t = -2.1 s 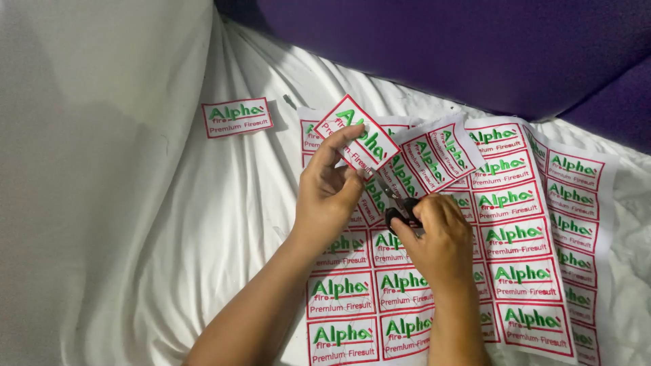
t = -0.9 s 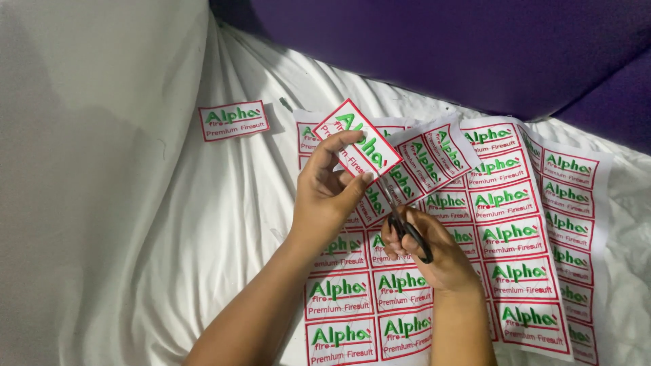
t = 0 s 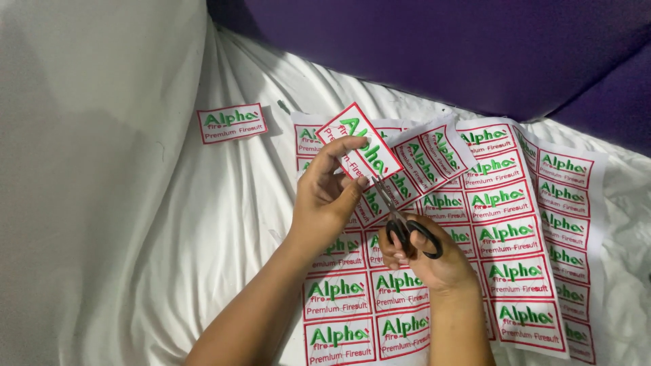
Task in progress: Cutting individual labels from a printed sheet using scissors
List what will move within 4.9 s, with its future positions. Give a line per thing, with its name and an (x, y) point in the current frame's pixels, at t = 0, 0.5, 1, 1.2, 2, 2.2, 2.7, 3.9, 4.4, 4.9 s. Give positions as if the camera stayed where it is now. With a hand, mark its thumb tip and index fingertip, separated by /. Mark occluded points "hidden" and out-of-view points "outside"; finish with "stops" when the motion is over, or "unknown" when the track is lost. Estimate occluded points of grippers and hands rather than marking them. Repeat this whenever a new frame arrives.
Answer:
cut-out Alpha label with red border: (359, 144) (360, 146) (360, 146) (363, 148) (360, 145) (360, 146) (358, 145) (352, 149) (342, 133) (357, 136)
black-handled scissors: (400, 219) (399, 218) (400, 219) (400, 218) (401, 220) (401, 221) (400, 220) (501, 217) (450, 137) (398, 138)
left hand: (362, 181)/(361, 145) (362, 179)/(359, 140) (358, 183)/(359, 147) (361, 185)/(361, 150) (356, 187)/(359, 146) (356, 186)/(357, 142) (356, 186)/(358, 144) (357, 176)/(350, 143) (351, 159)/(341, 124) (345, 146)/(316, 122)
right hand: (411, 234)/(393, 249) (411, 234)/(393, 248) (415, 234)/(396, 251) (415, 235)/(395, 250) (421, 232)/(399, 251) (423, 232)/(399, 252) (418, 232)/(398, 250) (475, 211)/(490, 219) (416, 144)/(453, 140) (381, 152)/(413, 137)

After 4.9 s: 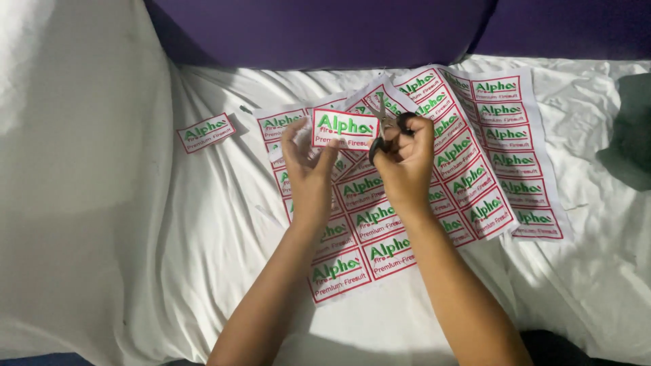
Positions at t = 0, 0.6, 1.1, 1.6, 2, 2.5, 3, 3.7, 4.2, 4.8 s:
cut-out Alpha label with red border: (345, 129) (357, 180) (358, 183) (364, 187) (365, 187) (363, 185) (360, 182) (352, 177) (354, 175) (358, 178)
black-handled scissors: (386, 127) (417, 145) (402, 209) (397, 208) (397, 208) (396, 204) (395, 206) (384, 209) (375, 198) (378, 196)
left hand: (334, 139)/(304, 119) (360, 165)/(358, 160) (363, 167)/(362, 164) (369, 174)/(366, 168) (369, 174)/(367, 167) (365, 172)/(365, 166) (360, 173)/(360, 167) (345, 159)/(349, 157) (346, 155)/(351, 162) (351, 160)/(352, 171)
right hand: (370, 143)/(400, 125) (399, 159)/(420, 148) (408, 227)/(395, 239) (406, 224)/(390, 241) (408, 226)/(391, 238) (407, 224)/(389, 240) (406, 216)/(396, 236) (366, 225)/(379, 223) (371, 220)/(391, 214) (375, 215)/(399, 211)

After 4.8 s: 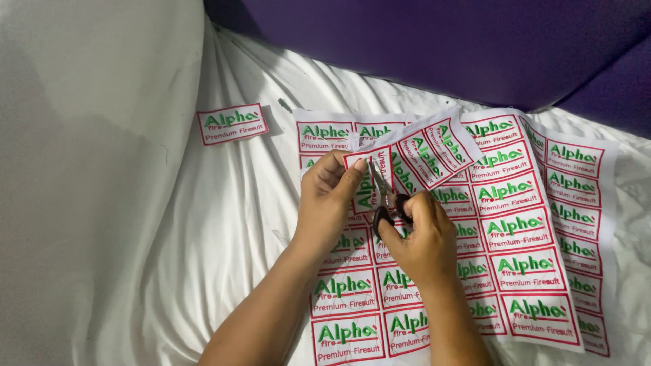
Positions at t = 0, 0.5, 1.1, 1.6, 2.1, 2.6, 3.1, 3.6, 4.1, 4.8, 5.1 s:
cut-out Alpha label with red border: (369, 180) (370, 178) (370, 177) (372, 187) (396, 193) (396, 193) (380, 182) (368, 174) (375, 175) (384, 168) (392, 156)
black-handled scissors: (388, 199) (389, 197) (390, 196) (417, 202) (423, 199) (415, 206) (420, 220) (399, 218) (389, 202) stops
left hand: (363, 161)/(364, 172) (364, 163)/(363, 173) (364, 163)/(367, 172) (368, 165)/(347, 153) (404, 200)/(396, 175) (395, 183)/(394, 184) (367, 172)/(373, 176) (368, 171)/(363, 164) (355, 159)/(354, 154) (366, 166)/(357, 163) (369, 170)/(359, 167)
right hand: (383, 218)/(409, 215) (384, 214)/(411, 216) (383, 212)/(410, 215) (391, 212)/(417, 213) (400, 210)/(436, 211) (395, 213)/(431, 214) (434, 242)/(401, 247) (395, 237)/(393, 235) (383, 224)/(406, 217) (382, 219)/(408, 218) (382, 220)/(404, 222)

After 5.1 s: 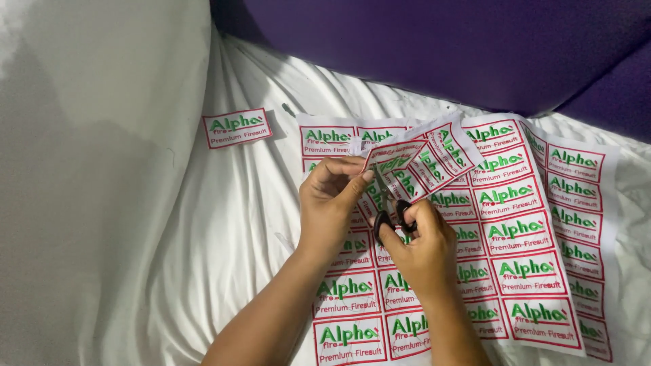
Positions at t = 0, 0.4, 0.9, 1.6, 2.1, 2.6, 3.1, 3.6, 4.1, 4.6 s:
cut-out Alpha label with red border: (393, 160) (394, 158) (395, 160) (375, 137) (414, 193) (415, 196) (419, 202) (418, 215) stops
black-handled scissors: (390, 203) (390, 204) (391, 204) (449, 179) (473, 174) (447, 176) (460, 175) (484, 193) (483, 196) (467, 197)
left hand: (371, 173)/(360, 171) (369, 174)/(361, 171) (369, 175)/(361, 172) (351, 128)/(348, 127) (398, 174)/(391, 163) (418, 181)/(413, 171) (426, 195)/(427, 175) (423, 201)/(426, 201) (420, 203)/(421, 204) (428, 216)/(427, 199)
right hand: (383, 224)/(405, 225) (383, 222)/(410, 226) (385, 221)/(411, 226) (436, 176)/(443, 188) (462, 170)/(465, 180) (423, 183)/(443, 199) (436, 180)/(462, 194) (445, 200)/(481, 207) (452, 199)/(481, 212) (438, 201)/(471, 213)

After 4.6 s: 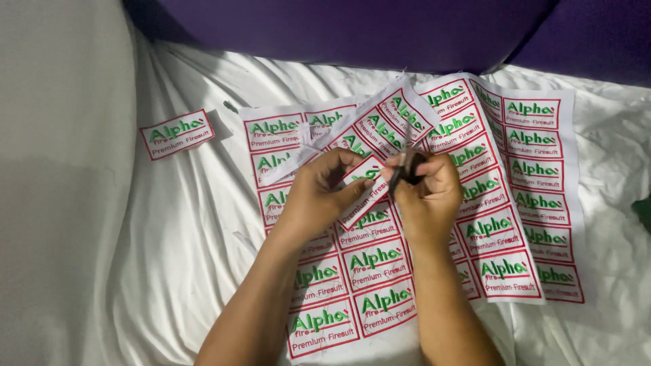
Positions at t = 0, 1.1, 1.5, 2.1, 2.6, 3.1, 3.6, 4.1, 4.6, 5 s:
cut-out Alpha label with red border: (364, 189) (351, 159) (320, 147) (286, 141) (283, 149) (289, 155) (293, 160) (284, 151) (285, 147) (287, 138)
black-handled scissors: (405, 160) (410, 158) (413, 162) (356, 183) (350, 181) (348, 183) (349, 187) (359, 182) (354, 187) (354, 196)
left hand: (370, 185)/(368, 168) (368, 169)/(356, 159) (335, 152)/(326, 150) (313, 143)/(307, 142) (307, 146)/(299, 141) (319, 147)/(306, 137) (319, 153)/(305, 150) (312, 149)/(305, 143) (311, 147)/(306, 146) (318, 153)/(308, 150)
right hand: (378, 168)/(411, 174) (391, 165)/(416, 177) (388, 169)/(413, 176) (354, 206)/(372, 188) (349, 206)/(370, 194) (346, 207)/(368, 199) (347, 212)/(372, 205) (343, 205)/(377, 202) (349, 209)/(375, 205) (347, 215)/(355, 213)

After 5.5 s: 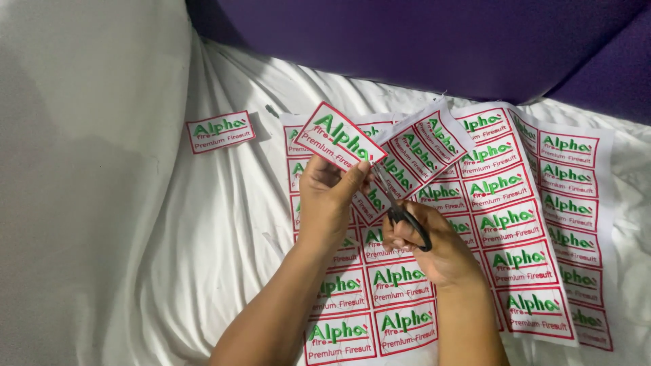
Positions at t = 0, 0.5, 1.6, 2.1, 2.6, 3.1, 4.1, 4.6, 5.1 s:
cut-out Alpha label with red border: (340, 139) (341, 138) (353, 157) (352, 164) (349, 163) (334, 135) (379, 158) (379, 159) (389, 172)
black-handled scissors: (397, 207) (395, 205) (388, 207) (389, 210) (387, 206) (391, 204) (424, 193) (458, 185) (446, 183)
left hand: (366, 166)/(354, 160) (361, 166)/(353, 157) (356, 165)/(357, 158) (354, 167)/(361, 160) (353, 166)/(358, 157) (357, 161)/(351, 157) (391, 183)/(384, 173) (391, 184)/(387, 178) (389, 191)/(379, 197)
right hand: (393, 224)/(401, 236) (393, 219)/(399, 234) (375, 220)/(388, 229) (376, 220)/(392, 231) (375, 220)/(397, 228) (370, 222)/(385, 225) (407, 196)/(444, 192) (433, 187)/(464, 188) (425, 187)/(456, 192)

